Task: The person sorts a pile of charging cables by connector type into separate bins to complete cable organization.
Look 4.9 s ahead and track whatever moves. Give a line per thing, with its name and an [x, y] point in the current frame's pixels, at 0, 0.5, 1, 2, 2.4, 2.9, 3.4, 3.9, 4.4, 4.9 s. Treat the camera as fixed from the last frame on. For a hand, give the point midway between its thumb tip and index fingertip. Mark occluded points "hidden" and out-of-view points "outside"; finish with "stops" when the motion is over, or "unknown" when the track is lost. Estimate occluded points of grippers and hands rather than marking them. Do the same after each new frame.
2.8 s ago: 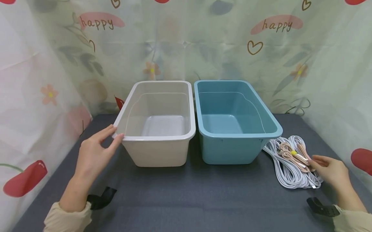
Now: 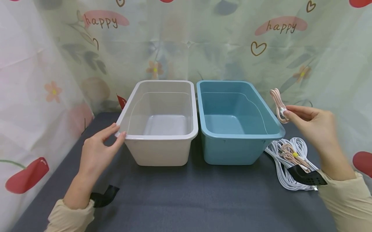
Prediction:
pink coiled cable with white tie: [280, 106] [258, 96] [242, 89] [207, 82] [197, 81] [185, 80] [179, 80] [177, 82] [178, 85] [180, 86]
right hand: [280, 110] [260, 100] [244, 93] [211, 85] [200, 84] [188, 84] [182, 84] [180, 84] [180, 87] [182, 87]

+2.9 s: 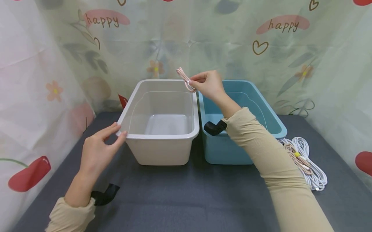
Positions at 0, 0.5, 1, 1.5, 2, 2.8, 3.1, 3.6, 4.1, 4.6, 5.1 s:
pink coiled cable with white tie: [186, 80] [180, 80] [178, 81] [180, 85] [181, 85] [159, 129] stops
right hand: [190, 83] [183, 83] [181, 83] [181, 87] [183, 87] [183, 84] [184, 80] [196, 78] [218, 85] [245, 96] [276, 112]

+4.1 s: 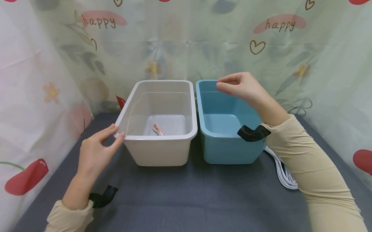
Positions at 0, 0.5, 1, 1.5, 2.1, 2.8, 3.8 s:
right hand: [216, 85] [243, 95] [274, 112] [288, 133] [296, 152] [298, 155] [300, 151]

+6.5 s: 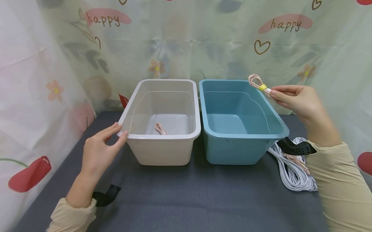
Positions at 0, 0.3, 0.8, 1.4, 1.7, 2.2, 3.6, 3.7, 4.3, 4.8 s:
pink coiled cable with yellow tie: [261, 86] [244, 83] [216, 80] [187, 81] [179, 83] [173, 84] [171, 86] [171, 86] [168, 123] [168, 123]
right hand: [267, 93] [250, 89] [223, 85] [193, 85] [186, 86] [179, 87] [176, 90] [176, 90] [176, 89] [177, 80]

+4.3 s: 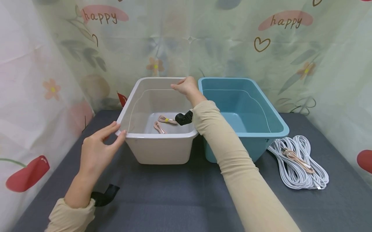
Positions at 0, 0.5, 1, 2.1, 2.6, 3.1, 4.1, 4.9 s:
pink coiled cable with metal plugs: [298, 160] [298, 160] [298, 160] [298, 160] [298, 160] [298, 160] [297, 160] [302, 148]
right hand: [175, 87] [176, 78] [191, 82] [264, 108] [292, 127] [296, 149] [300, 159] [299, 151]

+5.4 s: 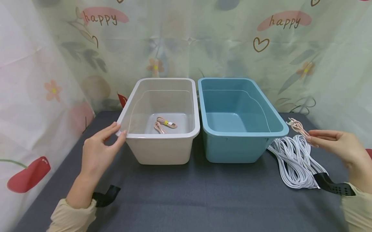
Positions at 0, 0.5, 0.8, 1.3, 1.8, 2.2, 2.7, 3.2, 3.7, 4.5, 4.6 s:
pink coiled cable with metal plugs: [299, 133] [295, 117] [293, 106] [281, 95] [261, 86] [242, 85] [217, 82] [198, 81] [185, 81] [174, 82] [172, 83]

